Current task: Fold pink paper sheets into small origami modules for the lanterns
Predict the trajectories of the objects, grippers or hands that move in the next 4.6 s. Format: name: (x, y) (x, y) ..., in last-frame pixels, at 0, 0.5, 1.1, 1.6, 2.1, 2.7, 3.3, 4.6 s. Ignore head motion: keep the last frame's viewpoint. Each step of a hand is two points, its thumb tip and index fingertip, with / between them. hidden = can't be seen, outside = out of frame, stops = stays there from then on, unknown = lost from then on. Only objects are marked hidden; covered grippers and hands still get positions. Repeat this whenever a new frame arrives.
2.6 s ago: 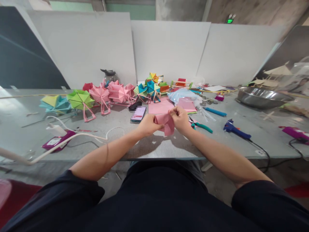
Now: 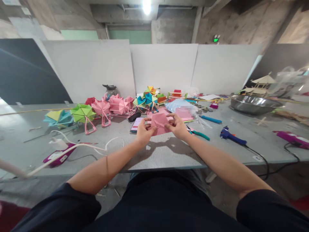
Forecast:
pink paper module: (160, 123) (161, 124) (162, 128) (162, 129) (160, 126) (160, 128) (161, 128) (159, 131)
left hand: (159, 127)/(152, 121) (159, 128)/(152, 120) (158, 127)/(156, 126) (155, 129)/(157, 130) (160, 127)/(152, 116) (161, 129)/(159, 131) (159, 129)/(158, 132) (156, 132)/(156, 133)
right hand: (163, 125)/(165, 118) (163, 128)/(165, 124) (163, 128)/(165, 126) (168, 128)/(166, 127) (165, 126)/(163, 120) (161, 130)/(162, 126) (163, 128)/(164, 130) (165, 132)/(168, 135)

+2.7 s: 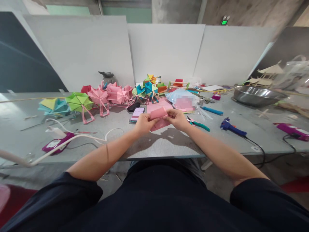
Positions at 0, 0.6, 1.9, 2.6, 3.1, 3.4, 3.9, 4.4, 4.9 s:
pink paper module: (159, 119) (160, 119) (159, 121) (159, 113) (161, 112) (162, 114) (161, 118) stops
left hand: (161, 119)/(159, 121) (159, 119)/(157, 122) (156, 122)/(156, 123) (152, 115)/(152, 111) (156, 116)/(158, 117) (158, 116)/(157, 118) (154, 116)/(157, 115) (156, 116)/(155, 112) (157, 117)/(158, 116)
right hand: (160, 120)/(162, 116) (163, 118)/(164, 120) (165, 123)/(168, 125) (162, 116)/(167, 120) (161, 117)/(163, 117) (162, 116)/(166, 114) (166, 116)/(167, 115) (164, 120)/(164, 121) (162, 117)/(162, 118)

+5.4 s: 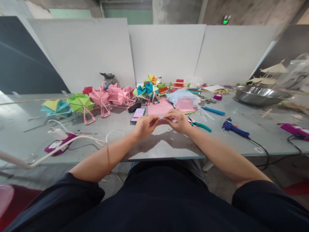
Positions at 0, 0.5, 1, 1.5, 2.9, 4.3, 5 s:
left hand: (159, 121)/(160, 121) (158, 118)/(158, 120) (160, 118)/(158, 121) (160, 118)/(157, 120) (157, 117)/(155, 120) (159, 121)/(159, 118) (159, 121)/(158, 115)
right hand: (161, 120)/(162, 121) (163, 118)/(165, 120) (162, 120)/(162, 120) (162, 119)/(163, 121) (163, 121)/(163, 118) (164, 120)/(164, 115) (164, 120)/(166, 117)

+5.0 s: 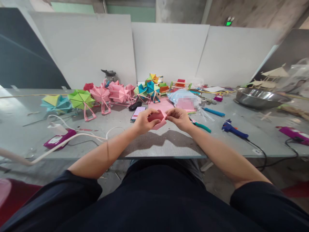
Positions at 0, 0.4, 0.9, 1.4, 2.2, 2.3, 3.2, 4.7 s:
pink paper module: (158, 120) (158, 121) (157, 119) (160, 118) (161, 122) (161, 127) (163, 113) (160, 122)

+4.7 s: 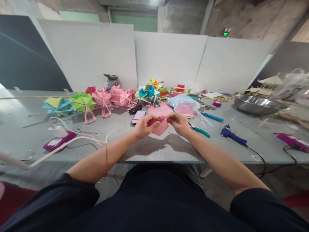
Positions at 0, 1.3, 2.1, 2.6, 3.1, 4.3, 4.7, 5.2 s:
pink paper module: (160, 126) (160, 121) (158, 132) (158, 136) (161, 129) (161, 125) (161, 125) (164, 124)
pink paper module: hidden hidden hidden hidden (186, 132) (185, 127) (169, 125) (165, 126)
left hand: (160, 122)/(160, 121) (159, 122)/(160, 117) (165, 128)/(160, 128) (165, 136)/(160, 135) (162, 127)/(157, 131) (160, 127)/(159, 127) (159, 126)/(160, 126) (161, 130)/(163, 125)
right hand: (165, 120)/(166, 119) (164, 121)/(165, 117) (163, 124)/(169, 130) (161, 128)/(169, 134) (169, 119)/(174, 126) (186, 124)/(185, 125) (172, 123)/(171, 123) (163, 124)/(163, 113)

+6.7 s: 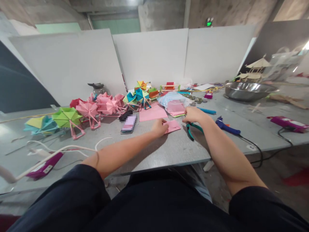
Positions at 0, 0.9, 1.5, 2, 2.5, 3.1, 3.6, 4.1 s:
pink paper module: (172, 126) (185, 128) stops
pink paper module: (172, 128) (185, 130) stops
left hand: (167, 125)/(168, 124) (150, 120)/(150, 119) (153, 120)/(152, 119) (153, 119)/(152, 115) (154, 119)/(148, 112) (152, 120)/(152, 112) (156, 121)/(154, 117) (156, 121)/(154, 116)
right hand: (184, 122)/(183, 118) (171, 116)/(171, 116) (163, 123)/(163, 120) (160, 123)/(162, 120) (159, 122)/(162, 118) (154, 125)/(157, 123) (154, 125)/(154, 122) (153, 129)/(154, 129)

